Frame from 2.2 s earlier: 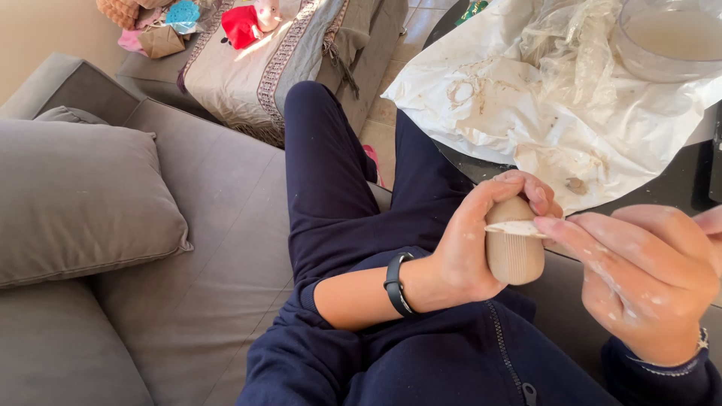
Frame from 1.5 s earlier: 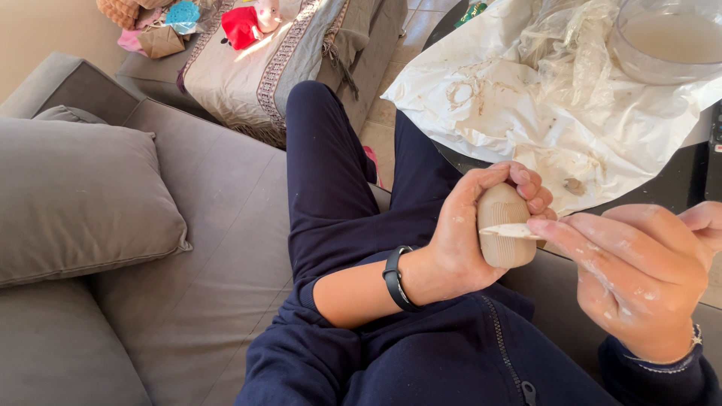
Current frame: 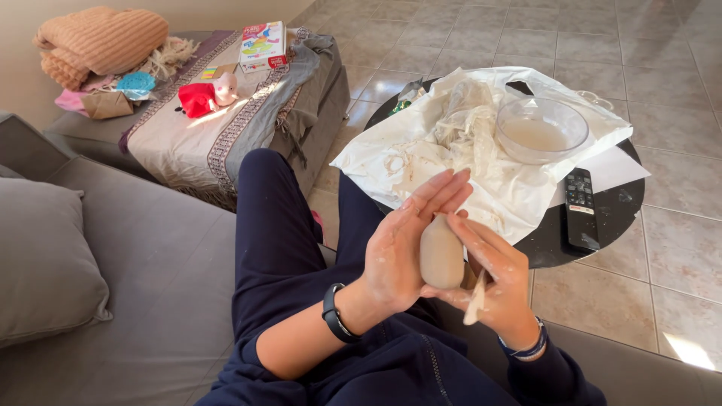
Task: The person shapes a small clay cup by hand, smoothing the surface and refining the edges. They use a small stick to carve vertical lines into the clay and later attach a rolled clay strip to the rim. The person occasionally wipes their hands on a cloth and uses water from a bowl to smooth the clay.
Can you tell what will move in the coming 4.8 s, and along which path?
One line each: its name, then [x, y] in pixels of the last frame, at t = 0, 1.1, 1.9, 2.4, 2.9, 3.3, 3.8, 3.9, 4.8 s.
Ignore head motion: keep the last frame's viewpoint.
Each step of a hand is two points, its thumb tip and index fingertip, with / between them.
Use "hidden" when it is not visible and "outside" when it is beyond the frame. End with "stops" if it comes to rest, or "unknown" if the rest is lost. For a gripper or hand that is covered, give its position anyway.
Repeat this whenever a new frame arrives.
egg-shaped beige clay piece: [441, 253] [446, 216] [445, 233] [435, 232] [436, 232] [435, 232] [425, 221] [428, 222] [441, 233]
flat white clay scraper: [476, 298] [508, 222] [475, 214] [454, 224] [448, 217] [439, 224] [433, 270] [462, 248] [464, 220]
left hand: [409, 200]/[451, 172] [439, 211]/[458, 199] [421, 209]/[462, 199] [414, 206]/[447, 199] [424, 205]/[445, 197] [425, 206]/[441, 201] [408, 195]/[428, 192] [411, 198]/[430, 195] [437, 213]/[451, 203]
right hand: [421, 293]/[448, 217] [466, 254]/[491, 176] [481, 224]/[482, 207] [468, 234]/[472, 217] [460, 227]/[462, 219] [456, 236]/[456, 226] [455, 272]/[448, 258] [482, 260]/[472, 243] [478, 232]/[486, 225]

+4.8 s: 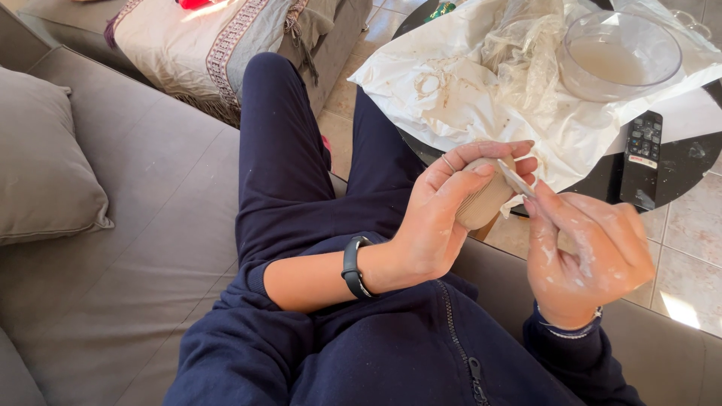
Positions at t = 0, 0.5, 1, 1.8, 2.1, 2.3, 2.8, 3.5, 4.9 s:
egg-shaped beige clay piece: [485, 193] [476, 185] [482, 185] [478, 187] [473, 183] [477, 180] [474, 195] [492, 195] [483, 192]
flat white clay scraper: [516, 180] [472, 211] [539, 194] [486, 213] [490, 260] [535, 229] [597, 204] [545, 199] [573, 229]
left hand: [486, 168]/[506, 158] [468, 156]/[486, 149] [482, 157]/[508, 118] [480, 158]/[509, 143] [464, 150]/[502, 137] [475, 154]/[506, 121] [463, 163]/[526, 160] [493, 163]/[541, 131] [481, 162]/[517, 130]
right hand: [529, 198]/[545, 191] [501, 215]/[503, 218] [551, 211]/[567, 205] [514, 216]/[514, 213] [518, 251]/[523, 258] [553, 248]/[564, 232] [606, 211]/[615, 209] [558, 216]/[578, 210] [580, 247]/[590, 234]

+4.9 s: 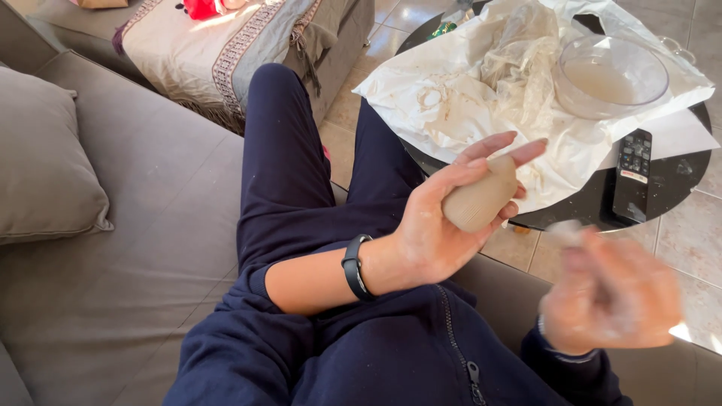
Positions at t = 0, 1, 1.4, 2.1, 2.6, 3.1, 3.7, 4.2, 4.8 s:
egg-shaped beige clay piece: [481, 195] [493, 220] [477, 194] [509, 184] [498, 196] [486, 198] [468, 179] [478, 178] [483, 183]
flat white clay scraper: [567, 232] [619, 240] [520, 189] [554, 170] [534, 171] [504, 174] [450, 215] [531, 176] [512, 178]
left hand: [479, 166]/[513, 136] [469, 155]/[538, 147] [467, 174]/[494, 112] [494, 156]/[518, 130] [481, 165]/[518, 157] [469, 164]/[506, 155] [442, 150]/[479, 134] [458, 154]/[494, 127] [463, 155]/[497, 136]
right hand: [574, 250]/[583, 237] [607, 242]/[605, 213] [498, 259]/[516, 153] [531, 230]/[566, 139] [551, 196]/[558, 166] [530, 208]/[524, 171] [510, 244]/[479, 212] [555, 203]/[540, 186] [565, 208]/[537, 184]

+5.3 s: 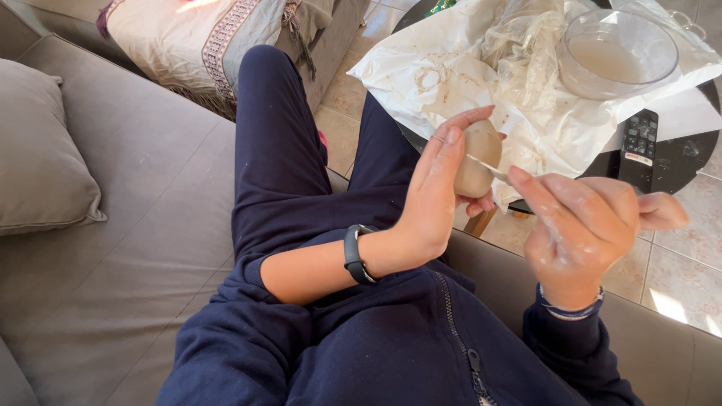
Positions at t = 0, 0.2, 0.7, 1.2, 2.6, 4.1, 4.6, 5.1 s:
egg-shaped beige clay piece: [477, 159] [475, 158] [464, 150] [480, 174] [468, 167] [492, 159] stops
flat white clay scraper: [493, 171] [485, 177] [541, 171] [509, 155] [474, 191] [506, 192] [533, 164] [514, 175]
left hand: [453, 130]/[488, 111] [450, 128]/[485, 109] [467, 130]/[480, 99] [470, 135]/[512, 125] [452, 131]/[500, 119] [470, 137]/[494, 126] [467, 138]/[489, 128] [472, 151]/[487, 135]
right hand: [548, 188]/[519, 170] [537, 186]/[509, 171] [565, 194]/[557, 170] [554, 186]/[535, 153] [519, 215]/[499, 183] [530, 213]/[539, 187] [550, 189]/[558, 160] [536, 197]/[539, 170]

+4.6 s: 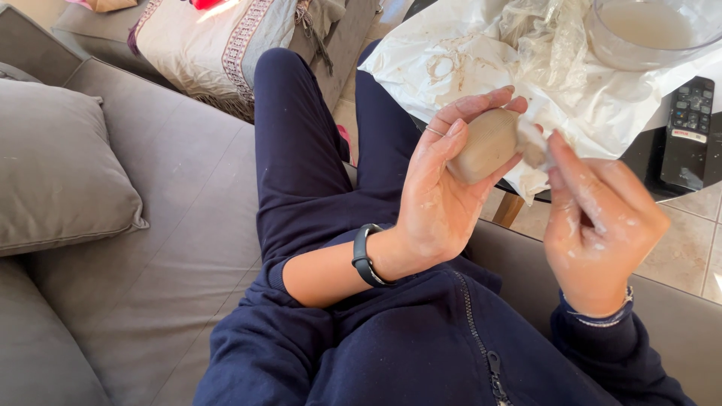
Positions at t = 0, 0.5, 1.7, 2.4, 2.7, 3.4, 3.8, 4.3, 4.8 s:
egg-shaped beige clay piece: [484, 145] [488, 146] [492, 155] [481, 151] [492, 162] [486, 151] [478, 147] [479, 155] [482, 160]
flat white clay scraper: [534, 147] [514, 160] [509, 179] [603, 137] [585, 137] [530, 143] [508, 170] [554, 145] [518, 148]
left hand: [458, 127]/[481, 114] [463, 141]/[478, 122] [481, 169]/[471, 116] [496, 154]/[484, 97] [482, 150]/[492, 118] [460, 145]/[480, 127] [452, 154]/[469, 129] [435, 139]/[473, 125] [461, 134]/[474, 134]
right hand: [556, 171]/[558, 140] [541, 180]/[538, 152] [541, 205]/[534, 176] [610, 158]/[618, 138] [599, 160]/[610, 125] [554, 179]/[554, 143] [534, 198]/[533, 172] [572, 178]/[579, 141] [548, 178]/[541, 149]

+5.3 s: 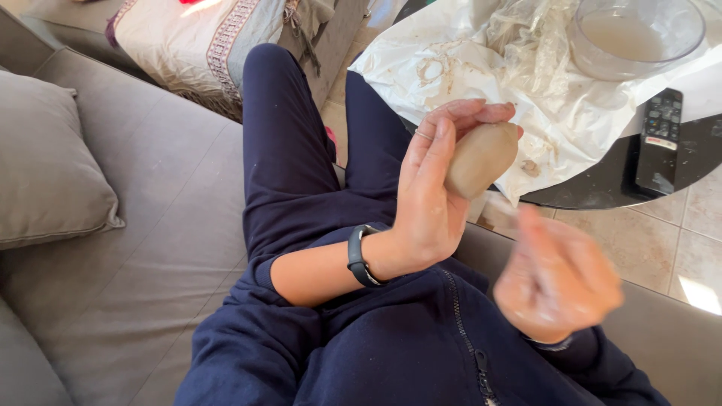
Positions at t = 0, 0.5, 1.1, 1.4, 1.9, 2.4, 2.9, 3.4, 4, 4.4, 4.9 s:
egg-shaped beige clay piece: [482, 159] [504, 177] [529, 198] [551, 201] [495, 128] [463, 98] [470, 99] [470, 99] [470, 99] [470, 99] hidden
flat white clay scraper: [503, 211] [662, 156] [639, 176] [643, 166] outside [680, 117] [651, 111] [623, 109] [571, 165] [565, 166] [571, 148]
left hand: [445, 122]/[474, 123] [498, 141]/[518, 120] [514, 171]/[551, 168] [538, 194]/[562, 198] [506, 146]/[503, 84] [485, 121]/[472, 71] [508, 119]/[489, 54] [623, 144]/[618, 59] [605, 141]/[614, 85] [570, 126]/[572, 101] [509, 99]/[513, 82]
right hand: [521, 220]/[520, 203] [665, 169]/[719, 109] [553, 222]/[576, 148] [554, 219]/[586, 131] outside/[707, 114] [669, 144]/[645, 124] [639, 150]/[629, 106] [608, 163]/[618, 111] [584, 199]/[590, 150] [566, 203]/[572, 143] [574, 194]/[574, 140]

